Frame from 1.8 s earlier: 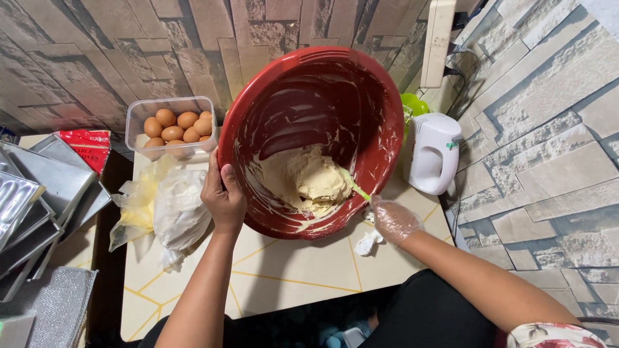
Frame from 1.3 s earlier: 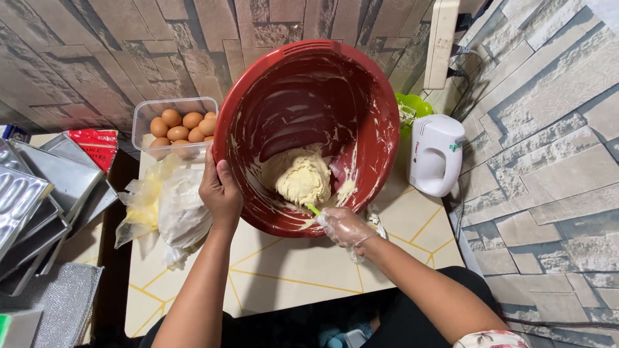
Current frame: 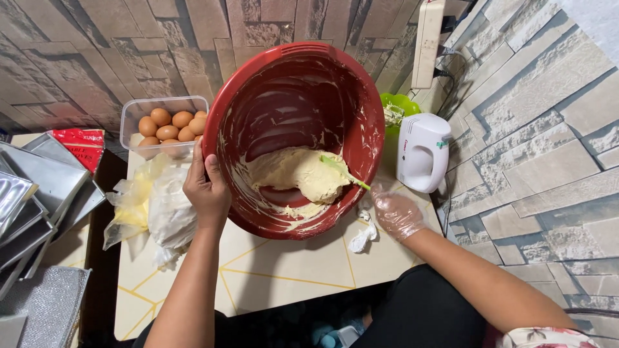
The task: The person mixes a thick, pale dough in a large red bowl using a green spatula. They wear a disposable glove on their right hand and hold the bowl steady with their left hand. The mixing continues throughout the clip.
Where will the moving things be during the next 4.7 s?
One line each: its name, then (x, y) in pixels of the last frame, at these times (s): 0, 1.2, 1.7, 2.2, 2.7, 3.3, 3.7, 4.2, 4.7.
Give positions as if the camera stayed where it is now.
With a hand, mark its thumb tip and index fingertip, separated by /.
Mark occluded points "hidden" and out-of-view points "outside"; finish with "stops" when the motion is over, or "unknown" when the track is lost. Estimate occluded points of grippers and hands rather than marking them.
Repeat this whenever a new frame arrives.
green spatula: (356, 182) (305, 205) (333, 176) (346, 163) (290, 207) (347, 165) (323, 211) (311, 195) (342, 172)
thick pale dough: (303, 173) (290, 175) (294, 172) (294, 177) (293, 176) (294, 176) (293, 176) (293, 173) (300, 170)
right hand: (373, 192)/(379, 203) (316, 212)/(310, 213) (346, 190)/(338, 192) (359, 182)/(358, 178) (303, 229)/(304, 224) (358, 166)/(363, 183) (334, 221)/(329, 225) (324, 201)/(318, 206) (347, 179)/(345, 189)

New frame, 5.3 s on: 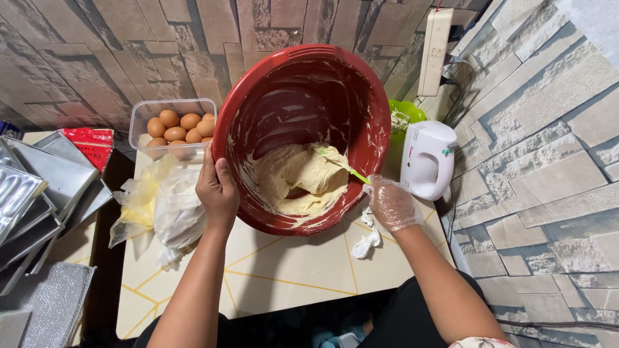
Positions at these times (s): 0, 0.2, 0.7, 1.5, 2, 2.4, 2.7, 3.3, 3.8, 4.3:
large red mixing bowl: (302, 139) (301, 140) (305, 140) (291, 131) (302, 136) (301, 136) (304, 138) (301, 136) (304, 137) (298, 132)
green spatula: (356, 174) (360, 170) (338, 197) (324, 191) (324, 196) (353, 176) (358, 170) (356, 190) (305, 220) (320, 193)
right hand: (368, 189)/(373, 189) (376, 183)/(381, 189) (345, 213)/(349, 213) (338, 205)/(331, 207) (340, 207)/(336, 204) (369, 189)/(369, 189) (375, 178)/(377, 185) (368, 203)/(371, 209) (315, 231)/(311, 235) (329, 198)/(328, 206)

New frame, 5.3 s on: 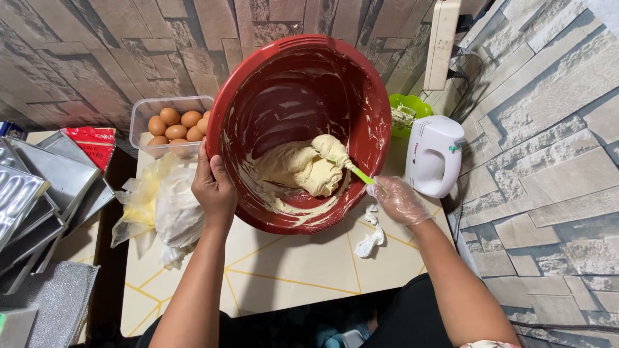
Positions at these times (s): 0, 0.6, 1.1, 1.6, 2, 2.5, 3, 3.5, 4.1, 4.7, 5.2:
green spatula: (358, 173) (354, 199) (330, 221) (310, 226) (300, 204) (354, 175) (355, 169) (365, 172) (350, 179) (324, 224) (316, 219)
left hand: (212, 158)/(202, 138) (217, 159)/(207, 140) (221, 161)/(211, 142) stops
right hand: (370, 189)/(369, 187) (368, 213)/(370, 219) (334, 236)/(334, 236) (307, 239)/(310, 245) (309, 212)/(305, 217) (361, 180)/(359, 183) (370, 185)/(371, 186) (385, 186)/(390, 195) (365, 190)/(370, 200) (334, 236)/(331, 238) (325, 221)/(324, 229)

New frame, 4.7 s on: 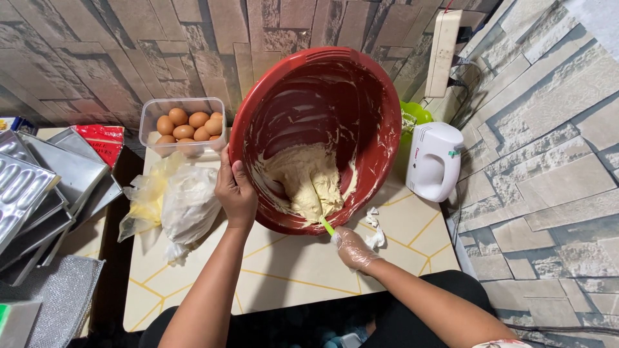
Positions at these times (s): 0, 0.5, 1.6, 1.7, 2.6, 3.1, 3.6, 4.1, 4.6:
green spatula: (326, 224) (319, 219) (352, 179) (352, 179) (343, 189) (350, 187) (370, 176) (337, 224) (325, 198)
right hand: (336, 236)/(332, 239) (328, 221)/(327, 229) (366, 191)/(371, 198) (364, 197)/(366, 201) (355, 210)/(353, 213) (367, 206)/(367, 204) (389, 195)/(390, 193) (351, 241)/(345, 239) (338, 207)/(335, 213)

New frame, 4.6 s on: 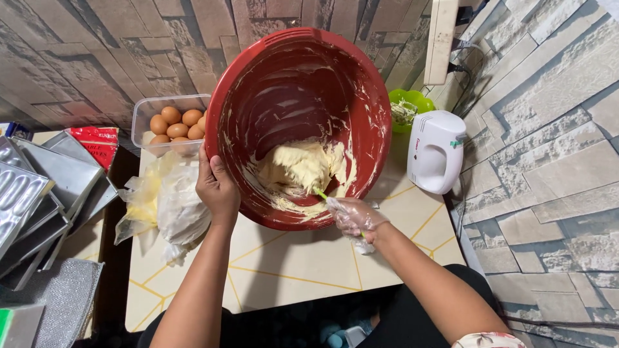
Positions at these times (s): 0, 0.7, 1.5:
green spatula: (322, 194) (361, 174) (354, 188)
left hand: (213, 158)/(202, 141) (219, 160)/(208, 143) (225, 161)/(214, 143)
right hand: (335, 203)/(332, 210) (376, 187)/(378, 180) (366, 201)/(366, 202)

